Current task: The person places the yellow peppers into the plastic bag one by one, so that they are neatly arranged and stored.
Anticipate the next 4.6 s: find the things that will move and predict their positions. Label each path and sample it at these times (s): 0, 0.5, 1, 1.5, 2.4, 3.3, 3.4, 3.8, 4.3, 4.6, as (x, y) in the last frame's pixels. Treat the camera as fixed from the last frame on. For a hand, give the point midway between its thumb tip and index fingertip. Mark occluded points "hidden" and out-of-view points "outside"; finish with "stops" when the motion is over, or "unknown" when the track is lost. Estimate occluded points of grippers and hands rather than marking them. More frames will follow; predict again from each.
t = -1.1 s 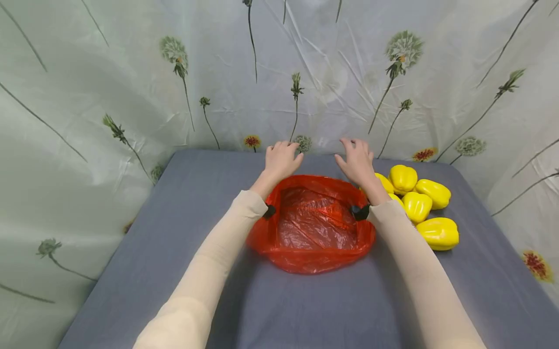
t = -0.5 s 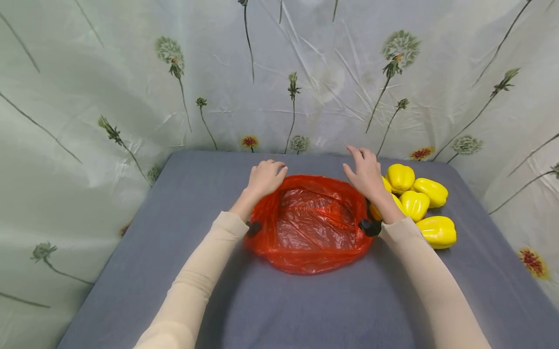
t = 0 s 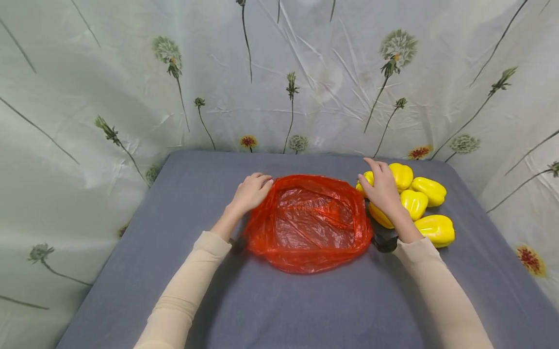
yellow bell pepper: (382, 213) (382, 213) (382, 213) (381, 209) (381, 212) (381, 209) (380, 208) (377, 205) (374, 198) (366, 197)
left hand: (269, 180) (264, 195) (262, 204) (262, 209) stops
right hand: (362, 167) (382, 179) (388, 191) (386, 197) (380, 212) (380, 213) (380, 212) (380, 209) (381, 202) (374, 200)

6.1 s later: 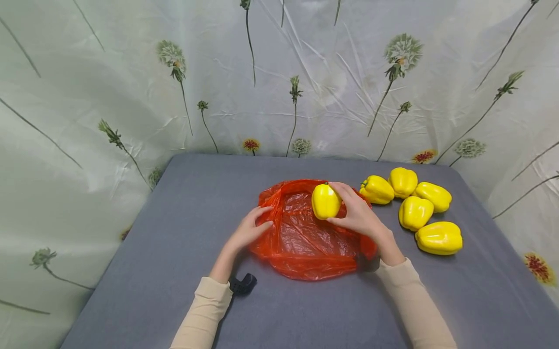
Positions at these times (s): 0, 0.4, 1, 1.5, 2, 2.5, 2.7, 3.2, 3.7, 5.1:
yellow bell pepper: (326, 202) (315, 202) (302, 199) (297, 198) stops
right hand: (326, 202) (316, 201) (301, 198) (296, 198) (294, 197) (293, 197) (295, 198) (305, 201) (322, 200) (374, 188)

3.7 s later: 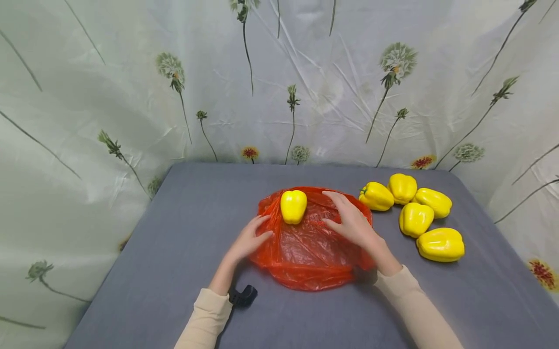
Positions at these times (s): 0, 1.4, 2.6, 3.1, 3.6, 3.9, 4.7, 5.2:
right hand: (321, 208) (373, 195) (373, 196) (373, 199) (374, 196) (378, 196) (385, 196) (383, 193)

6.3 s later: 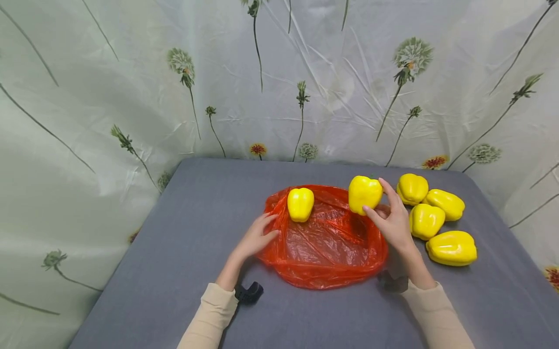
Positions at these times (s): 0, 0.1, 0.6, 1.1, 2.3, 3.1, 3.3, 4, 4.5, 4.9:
yellow bell pepper: (365, 195) (361, 197) (343, 207) (334, 207) (329, 205) stops
right hand: (371, 195) (367, 197) (348, 204) (338, 203) (335, 202) (332, 205) (332, 205) (342, 208) (353, 209) (373, 206)

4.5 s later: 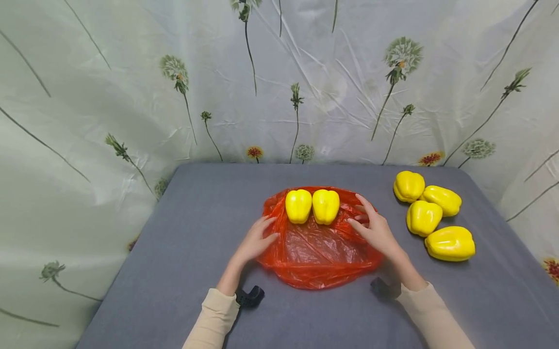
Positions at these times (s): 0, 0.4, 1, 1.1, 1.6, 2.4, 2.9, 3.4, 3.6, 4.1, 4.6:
yellow bell pepper: (424, 218) (424, 218) (424, 218) (424, 218) (424, 218) (423, 218) (417, 215) (411, 214) (412, 214) (408, 211) (401, 205)
right hand: (351, 209) (370, 205) (409, 197) (416, 196) (436, 197) (439, 206) (424, 207) (409, 207) (409, 210) (408, 207) (403, 203)

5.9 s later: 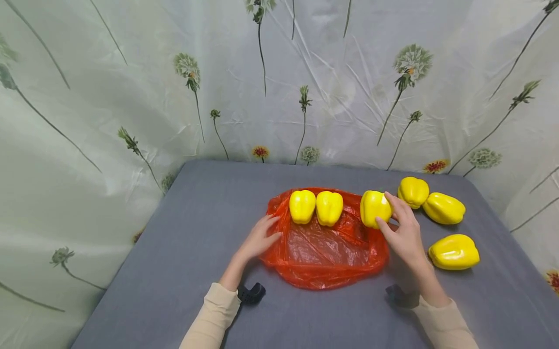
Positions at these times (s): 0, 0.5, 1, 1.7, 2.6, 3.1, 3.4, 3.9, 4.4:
yellow bell pepper: (376, 208) (361, 215) (355, 221) (357, 221) (355, 214) stops
right hand: (381, 207) (364, 213) (358, 218) (359, 217) (356, 219) (355, 220) (360, 221) (376, 223) (397, 225)

